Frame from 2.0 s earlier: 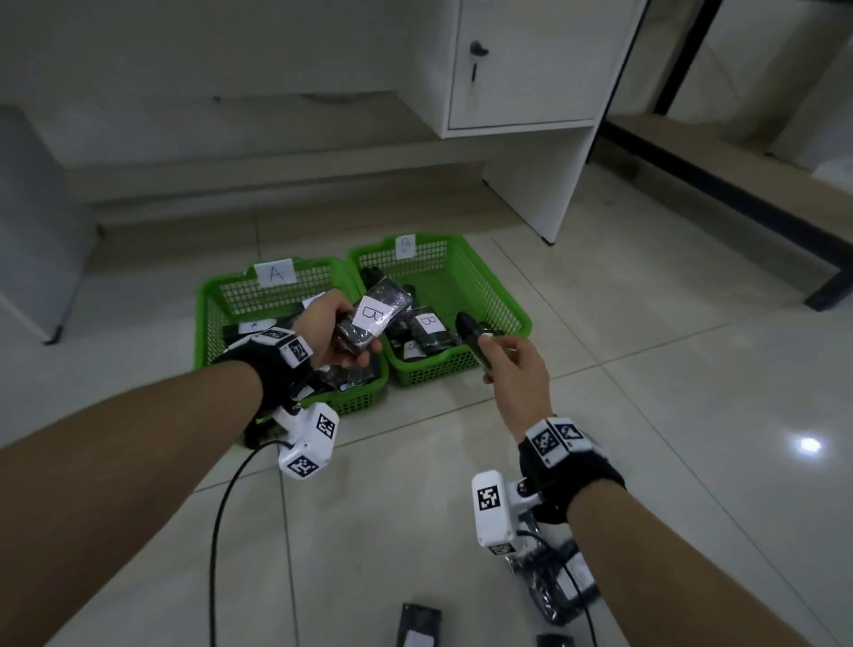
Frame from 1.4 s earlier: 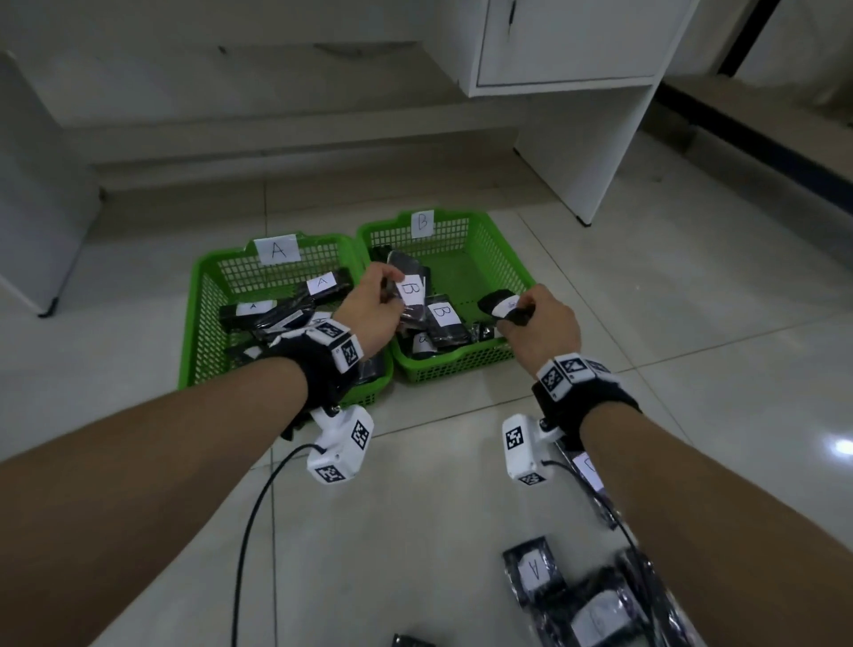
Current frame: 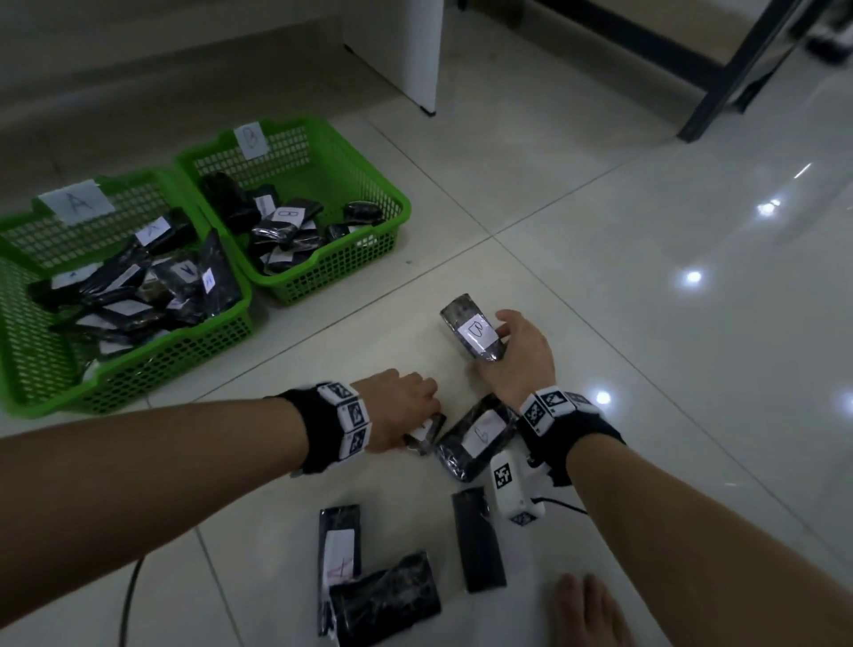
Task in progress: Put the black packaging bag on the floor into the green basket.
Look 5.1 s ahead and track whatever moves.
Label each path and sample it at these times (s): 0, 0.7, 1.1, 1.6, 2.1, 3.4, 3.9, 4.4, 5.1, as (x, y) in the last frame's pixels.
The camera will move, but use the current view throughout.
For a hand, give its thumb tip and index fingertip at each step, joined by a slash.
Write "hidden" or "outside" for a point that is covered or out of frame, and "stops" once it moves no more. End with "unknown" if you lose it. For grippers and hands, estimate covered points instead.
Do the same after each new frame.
black bag labelled B: (473, 328) (406, 291) (299, 284) (260, 209) (262, 233) (259, 218) stops
small square black bag labelled A: (424, 431) (304, 283) (144, 271) (112, 302) hidden hidden hidden hidden hidden
wide black bag with white label: (477, 436) (477, 436) (477, 436) (477, 436) (477, 436) (477, 436) (455, 438) (389, 362) (305, 232)
long black bag with red A label: (339, 560) (339, 560) (339, 560) (339, 560) (339, 560) (335, 566) (346, 430) (290, 285) (128, 276)
left hand: (414, 436)/(430, 408) (300, 303)/(298, 260) (144, 286)/(131, 246) (104, 302)/(99, 282) (192, 294)/(206, 246) (314, 549)/(359, 515) (319, 440)/(323, 407) (283, 303)/(263, 287) (139, 292)/(106, 288)
right hand: (479, 361)/(498, 319) (410, 331)/(424, 276) (307, 316)/(308, 268) (262, 235)/(272, 209) (262, 253)/(269, 236) (459, 404)/(456, 380) (464, 462)/(444, 421) (357, 373)/(386, 339) (280, 241)/(321, 219)

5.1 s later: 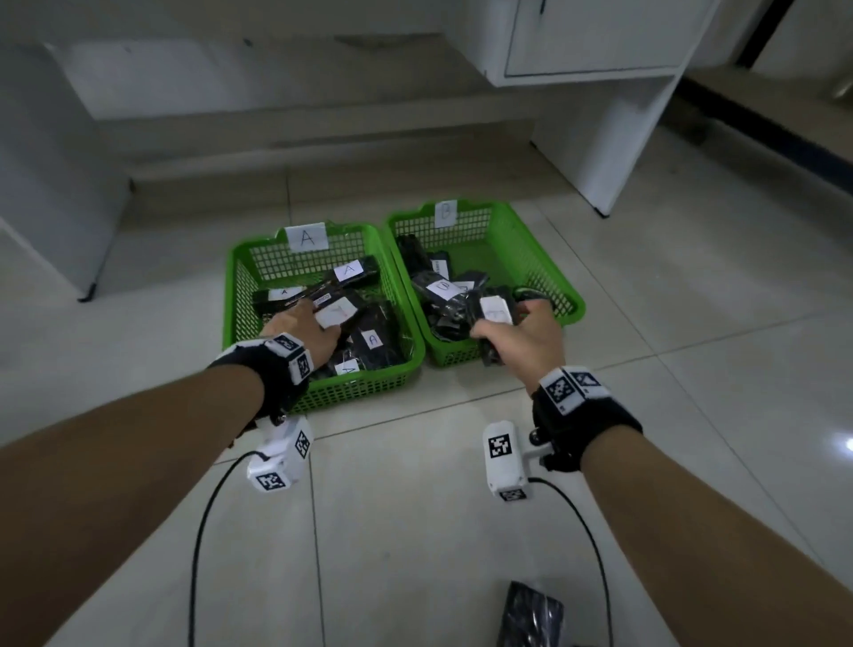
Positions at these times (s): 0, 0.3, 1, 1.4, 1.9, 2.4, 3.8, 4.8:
wide black bag with white label: (494, 316) (492, 281) (509, 298) (509, 298) (509, 298) (509, 298) hidden hidden
wide glossy black bag labelled B: (532, 618) (532, 618) (532, 618) outside (567, 444) (484, 374) (534, 293) (505, 290)
glossy black bag with blue A label: hidden hidden hidden (685, 556) (651, 535) (569, 439) (586, 282) (362, 323)
left hand: (340, 329)/(315, 317) (334, 337)/(339, 305) (525, 486)/(537, 463) (500, 640)/outside (579, 450)/(550, 461) (479, 351)/(477, 377) (534, 274)/(520, 266) (248, 338)/(242, 318)
right hand: (474, 321)/(509, 307) (482, 293)/(510, 285) (600, 415)/(604, 401) (658, 589)/(685, 540) (654, 531)/(645, 531) (575, 457)/(566, 425) (587, 291)/(586, 306) (357, 343)/(369, 334)

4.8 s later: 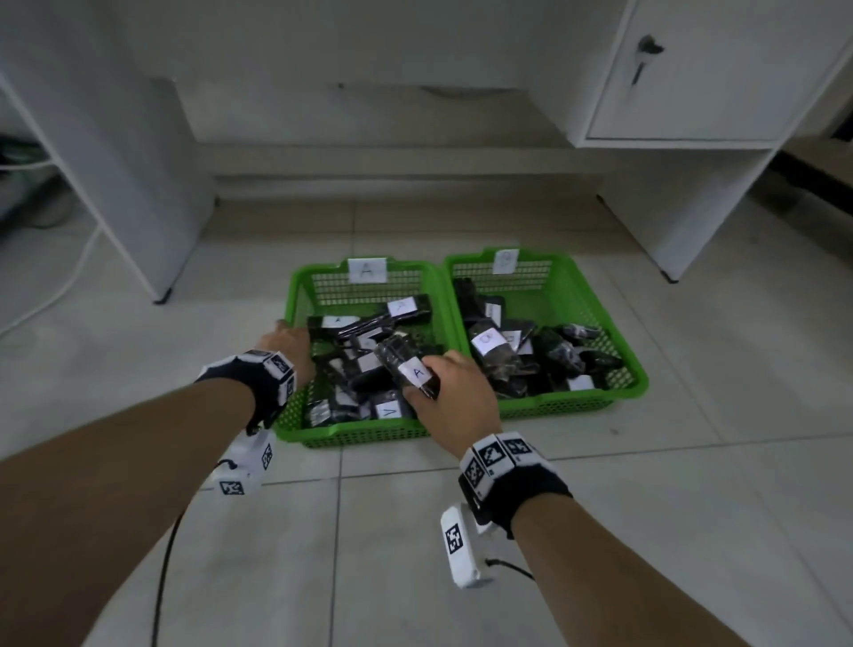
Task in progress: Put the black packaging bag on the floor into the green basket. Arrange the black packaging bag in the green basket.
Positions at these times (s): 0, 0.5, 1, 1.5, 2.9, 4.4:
glossy black bag with blue A label: (412, 368) (380, 396) stops
slim flat black bag: outside outside outside outside (383, 313) (349, 315)
left hand: (299, 364)/(296, 343) (359, 344)/(352, 336) outside outside (373, 322)/(371, 311) (330, 318)/(333, 321)
right hand: (405, 388)/(417, 380) (438, 409)/(455, 393) outside outside (417, 335)/(412, 314) (417, 314)/(403, 302)

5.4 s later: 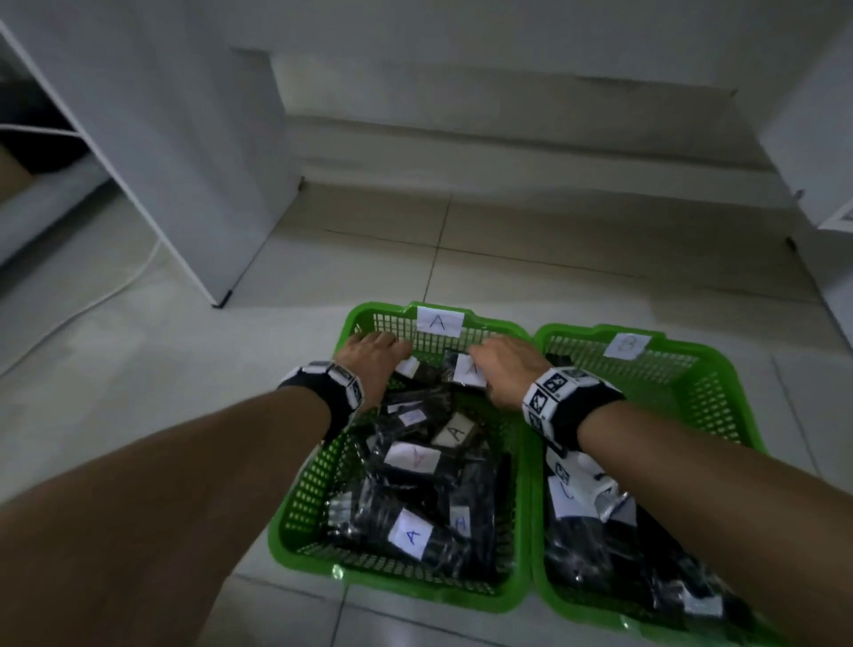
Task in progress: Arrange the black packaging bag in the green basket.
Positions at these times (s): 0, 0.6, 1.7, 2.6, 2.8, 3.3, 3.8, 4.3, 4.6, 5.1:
black bag with black A label: (467, 370) (468, 370) (464, 351) (471, 352) (470, 357) (470, 362) (470, 366) stops
small tan packet labelled A: (456, 432) (456, 432) (456, 432) (456, 432) (456, 432) (456, 432) (456, 432) (456, 432) (458, 429) (481, 356)
black bag with small blue A label: (412, 418) (412, 418) (412, 418) (412, 418) (412, 418) (412, 418) (412, 418) (406, 401) (402, 405) (420, 430)
left hand: (373, 384)/(406, 354) (393, 361)/(405, 339) (388, 360)/(404, 329) (409, 367)/(426, 296) (387, 345)/(407, 300) (382, 346)/(403, 297) (387, 372)/(413, 354) (396, 409)/(401, 394) (383, 417)/(385, 395) (397, 436)/(407, 437)
right hand: (495, 383)/(483, 370) (491, 390)/(480, 372) (491, 388)/(482, 358) (493, 385)/(496, 362) (499, 371)/(491, 363) (495, 390)/(491, 362) (497, 374)/(491, 368) (477, 405)/(453, 390) (481, 438)/(469, 406) (485, 343)/(489, 341)

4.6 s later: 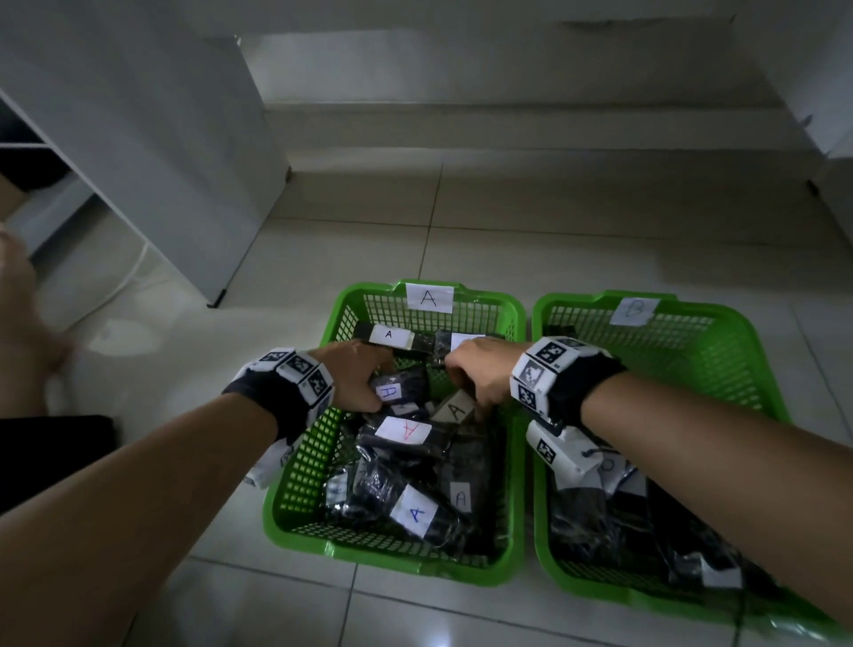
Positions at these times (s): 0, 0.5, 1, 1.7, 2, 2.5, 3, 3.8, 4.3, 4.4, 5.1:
small tan packet labelled A: (456, 410) (471, 333) (402, 352) (377, 353) (379, 354) (382, 366) (373, 366) (370, 376) (365, 387) stops
flat black bag with red A label: hidden hidden hidden hidden hidden (415, 403) (409, 402) (451, 344) (446, 335) (442, 335) (375, 357)
black bag with small blue A label: (393, 390) (413, 414) (394, 397) hidden hidden hidden hidden hidden hidden hidden hidden
left hand: (378, 404)/(380, 382) (391, 422)/(402, 422) (382, 366)/(367, 367) (376, 366)/(377, 347) (373, 351)/(375, 350) (375, 397)/(382, 356) (374, 390)/(373, 355) (382, 393)/(375, 353) (392, 355)/(394, 335) (411, 332)/(414, 315) (351, 342)/(359, 338)
right hand: (479, 418)/(466, 386) (474, 319)/(479, 317) (421, 353)/(424, 347) (407, 420)/(375, 395) (408, 426)/(387, 403) (424, 399)/(444, 380) (402, 426)/(432, 418) (449, 331)/(465, 342) (453, 327)/(466, 335) (452, 334)/(462, 341) (425, 433)/(400, 410)

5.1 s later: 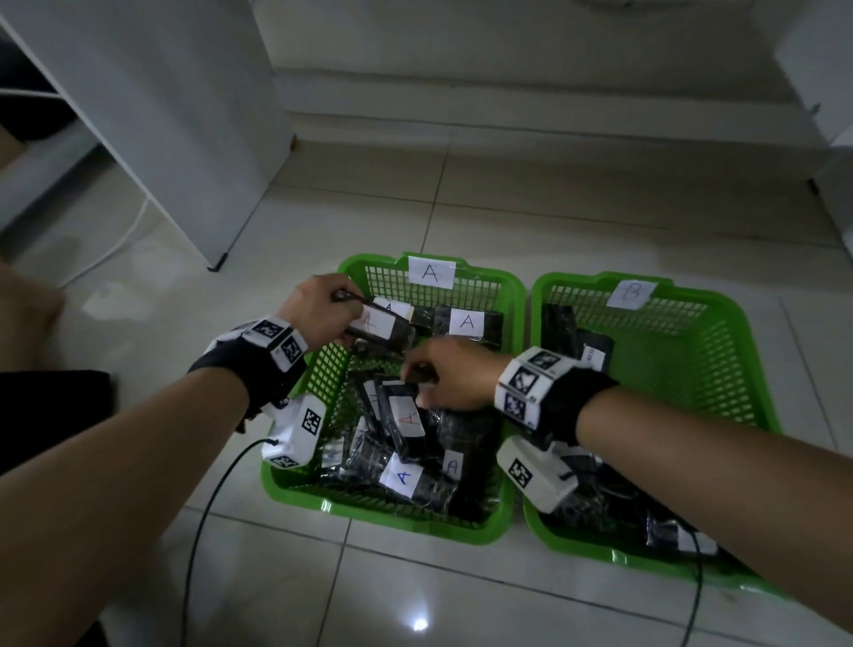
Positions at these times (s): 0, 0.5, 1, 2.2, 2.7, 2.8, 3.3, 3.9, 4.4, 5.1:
long black bag with red A label: (405, 416) (386, 422) (497, 322) (458, 342) (491, 317) (472, 326) (446, 320) hidden hidden (450, 359)
flat black bag with red A label: (377, 323) (363, 293) (380, 384) (455, 363) (458, 358) (456, 358) (456, 358) hidden hidden (403, 317)
left hand: (354, 308)/(362, 304) (346, 298)/(348, 290) (391, 347)/(381, 365) (429, 375)/(446, 362) (434, 344)/(441, 353) (433, 313)/(445, 323) (423, 320)/(424, 329) (385, 353)/(404, 345) (386, 369)/(396, 371) (377, 309)/(375, 305)
right hand: (422, 398)/(399, 377) (422, 440)/(417, 389) (468, 337)/(488, 348) (489, 345)/(493, 340) (453, 305)/(450, 291) (448, 302)/(450, 284) (447, 346)/(448, 318) (465, 341)/(456, 343) (443, 400)/(437, 380) (459, 339)/(453, 320)

